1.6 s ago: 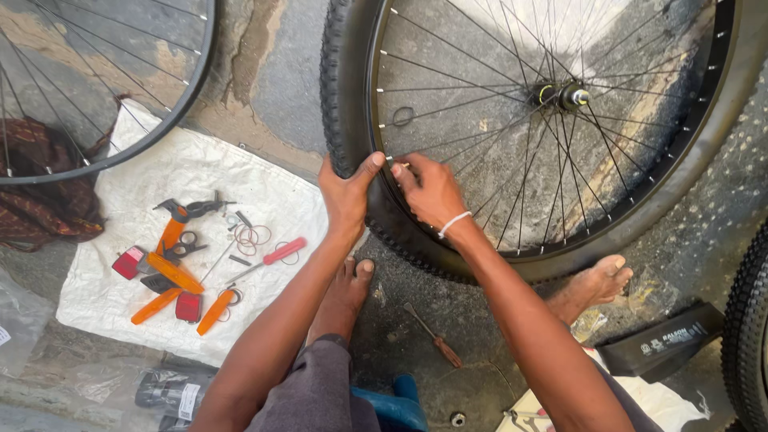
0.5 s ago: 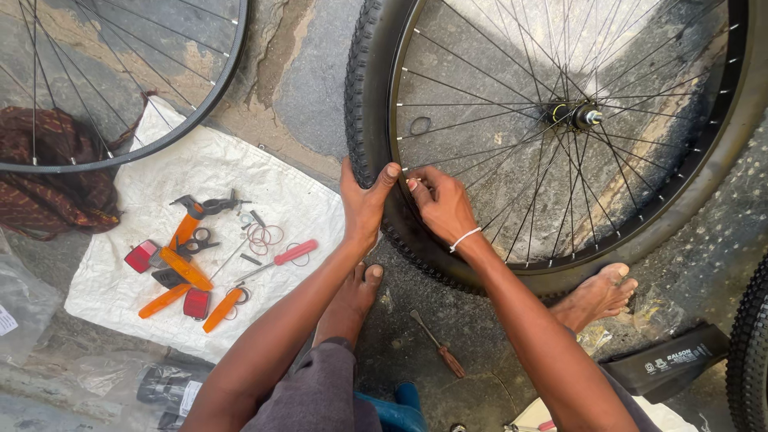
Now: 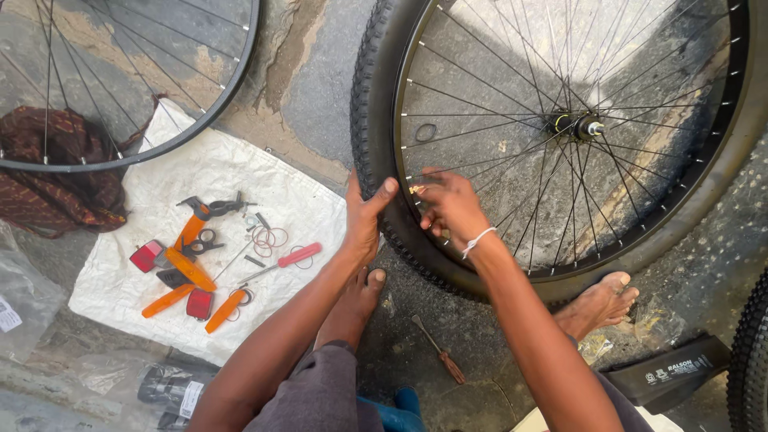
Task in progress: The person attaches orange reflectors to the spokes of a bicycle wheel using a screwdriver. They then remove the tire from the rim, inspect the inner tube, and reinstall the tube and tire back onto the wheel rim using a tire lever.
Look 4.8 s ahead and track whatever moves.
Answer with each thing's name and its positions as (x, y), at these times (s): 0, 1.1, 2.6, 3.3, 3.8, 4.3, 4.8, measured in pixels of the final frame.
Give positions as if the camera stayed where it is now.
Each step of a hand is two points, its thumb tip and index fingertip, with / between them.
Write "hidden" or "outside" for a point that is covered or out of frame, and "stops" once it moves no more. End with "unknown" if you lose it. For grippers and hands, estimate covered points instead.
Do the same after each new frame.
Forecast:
bicycle wheel with knobby black tire: (566, 122) (556, 110) (560, 96) stops
orange spoke reflector: (191, 229) (191, 229) (121, 228) (233, 221) (254, 276) hidden hidden
left hand: (391, 182)/(379, 162) (394, 200)/(379, 177) (135, 219)/(130, 213) (244, 224)/(234, 221) (267, 266)/(256, 256) (226, 253)/(221, 239) (224, 255)/(217, 235)
right hand: (422, 191)/(421, 175) (414, 200)/(404, 194) (323, 273)/(326, 268) (309, 263)/(312, 260) (297, 234)/(283, 248) (292, 240)/(286, 257) (293, 239)/(288, 255)

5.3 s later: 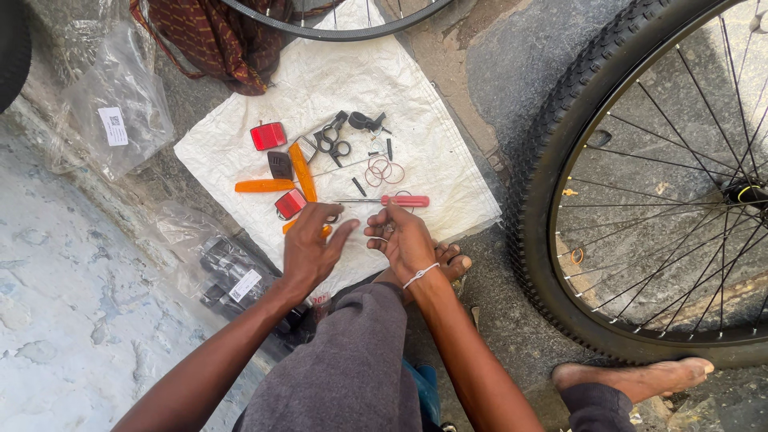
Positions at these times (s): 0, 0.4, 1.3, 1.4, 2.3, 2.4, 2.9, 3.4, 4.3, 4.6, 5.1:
bicycle wheel with knobby black tire: (738, 194) (738, 194) (738, 194) (738, 194) (708, 198) (699, 196) (728, 190) outside stops
orange spoke reflector: hidden hidden outside (680, 419) (639, 381) (637, 381) (665, 407) (658, 323) (587, 293) (624, 267) (621, 250)
orange spoke reflector: (294, 224) (320, 226) (677, 305) (618, 280) (656, 262) (638, 239) (648, 96) outside outside outside outside
left hand: (352, 225)/(340, 213) (321, 226)/(307, 213) (531, 217)/(515, 209) (498, 210)/(483, 193) (537, 206)/(529, 166) (533, 191)/(524, 151) (577, 76)/(571, 26) (610, 205)/(603, 193) (584, 278)/(573, 277) (610, 254)/(619, 240) (584, 243)/(627, 232)
right hand: (395, 200)/(380, 217) (395, 217)/(384, 221) outside (663, 421)/(676, 431) (623, 414)/(632, 403) (639, 410)/(651, 405) (654, 406)/(679, 407) (674, 336)/(686, 326) (590, 317)/(611, 299) (612, 280)/(629, 282) (617, 266)/(638, 252)

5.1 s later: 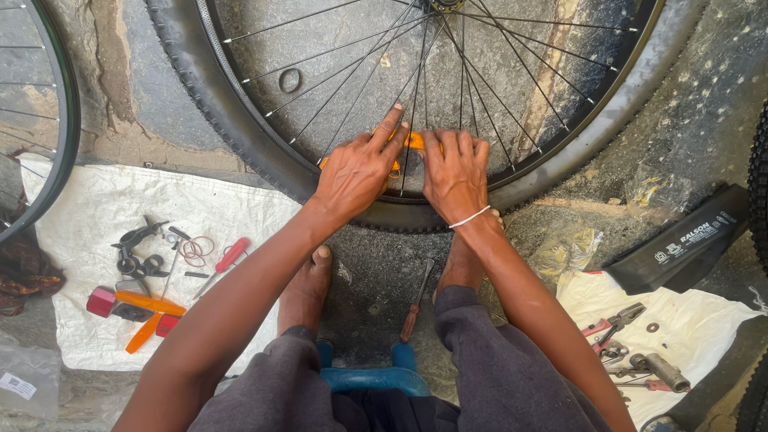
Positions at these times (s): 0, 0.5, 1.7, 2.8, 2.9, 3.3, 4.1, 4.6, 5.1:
orange spoke reflector: (412, 140) (407, 147) (426, 162) (406, 176) (406, 175) (410, 175) (410, 178) (416, 176) (409, 172)
orange spoke reflector: (356, 164) (361, 165) (394, 175) hidden hidden hidden hidden hidden hidden
left hand: (379, 163)/(398, 123) (383, 172)/(398, 131) (387, 180)/(417, 149) (381, 184)/(409, 160) (383, 184)/(409, 160) (388, 186)/(413, 163) (390, 187)/(413, 163) (388, 190)/(414, 163) (388, 184)/(406, 164)
right hand: (425, 153)/(425, 129) (430, 164)/(422, 134) (592, 262)/(590, 252) (425, 180)/(426, 176) (426, 180)/(427, 177) (427, 178)/(426, 176) (424, 181)/(424, 179) (419, 176)/(420, 170) (420, 176)/(425, 171)

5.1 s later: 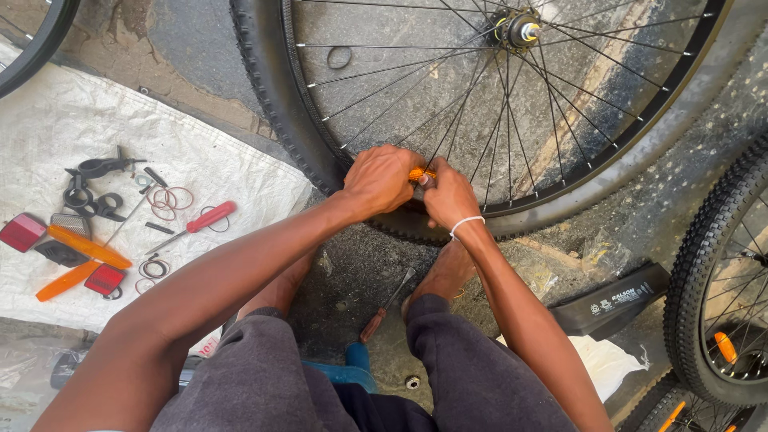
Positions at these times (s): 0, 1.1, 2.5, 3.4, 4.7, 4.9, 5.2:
bicycle wheel with knobby black tire: (509, 34) outside (485, 43) (500, 29) stops
orange spoke reflector: (420, 175) (311, 10) hidden hidden hidden hidden hidden
orange spoke reflector: hidden outside (242, 145) (394, 191) (436, 170) (427, 171) (418, 181)
left hand: (401, 183)/(421, 167) outside (290, 149)/(261, 126) (374, 143)/(403, 148) (393, 167)/(402, 139) (396, 169)/(428, 140) (398, 183)/(417, 164)
right hand: (427, 181)/(431, 178) (488, 236)/(494, 221) (471, 231)/(484, 222) (402, 222)/(403, 204) (431, 196)/(442, 194) (424, 189)/(434, 171) (422, 192)/(432, 170)

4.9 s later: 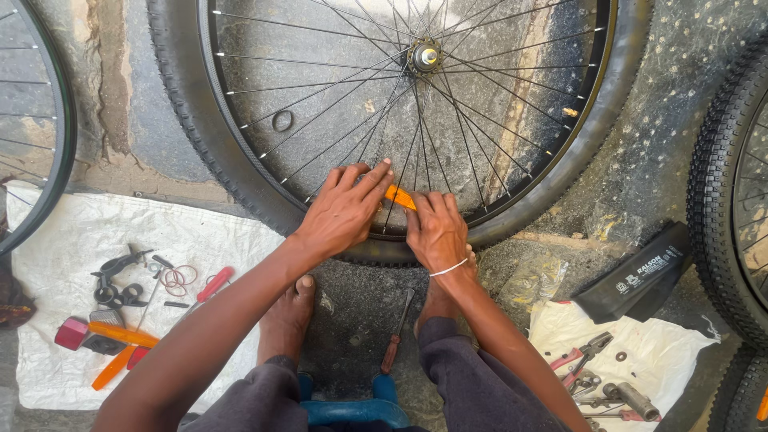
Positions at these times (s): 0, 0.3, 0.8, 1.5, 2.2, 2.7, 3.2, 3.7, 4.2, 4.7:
bicycle wheel with knobby black tire: (415, 58) (415, 58) (415, 58) (415, 58) (415, 58) (415, 58) (415, 58) (415, 58) (387, 30) outside
orange spoke reflector: (401, 197) (396, 208) (396, 200) (396, 207) (387, 207) (395, 206) (393, 205) (397, 207) (368, 189) (424, 83)
left hand: (371, 202)/(391, 169) (380, 214)/(391, 193) (380, 207)/(388, 188) (380, 212)/(394, 189) (381, 215)/(388, 202) (377, 219)/(389, 202) (376, 218)/(388, 199) (380, 209)/(380, 205) (120, 73)/(133, 67) (269, 222)/(260, 220)
right hand: (408, 213)/(412, 194) (404, 217)/(407, 194) (529, 283)/(534, 277) (468, 237)/(472, 230) (401, 212)/(399, 206) (394, 207)/(402, 200) (391, 205)/(391, 206) (415, 210)/(413, 202) (478, 219)/(483, 209) (477, 242)/(576, 178)

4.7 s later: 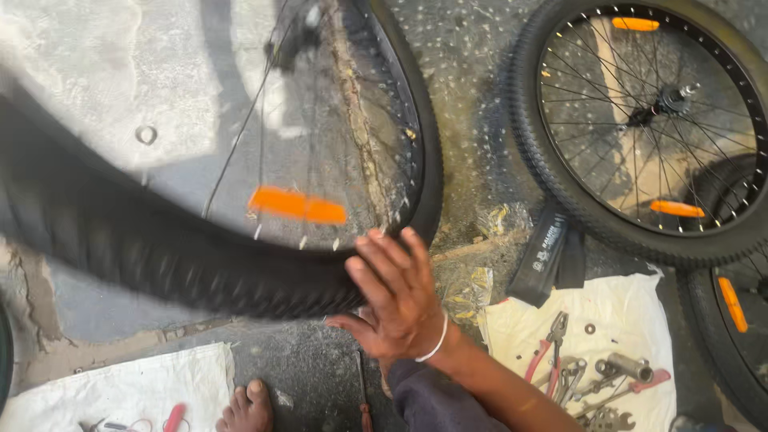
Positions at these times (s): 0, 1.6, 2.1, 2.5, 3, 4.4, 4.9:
bicycle wheel with knobby black tire: (240, 84) (564, 76) (549, 69) (530, 62) (500, 50) stops
orange spoke reflector: hidden (641, 39) (589, 15) outside outside stops
orange spoke reflector: (298, 205) (621, 172) (619, 165) (618, 159) (616, 152) stops
left hand: (229, 358)/(221, 359) (103, 352)/(120, 365) outside/(45, 367) outside outside outside unknown
right hand: (335, 322)/(363, 251) (614, 201)/(627, 209) (369, 257)/(371, 254) (381, 270)/(383, 257) (417, 272)/(430, 249) (216, 169)/(239, 103) (256, 10)/outside

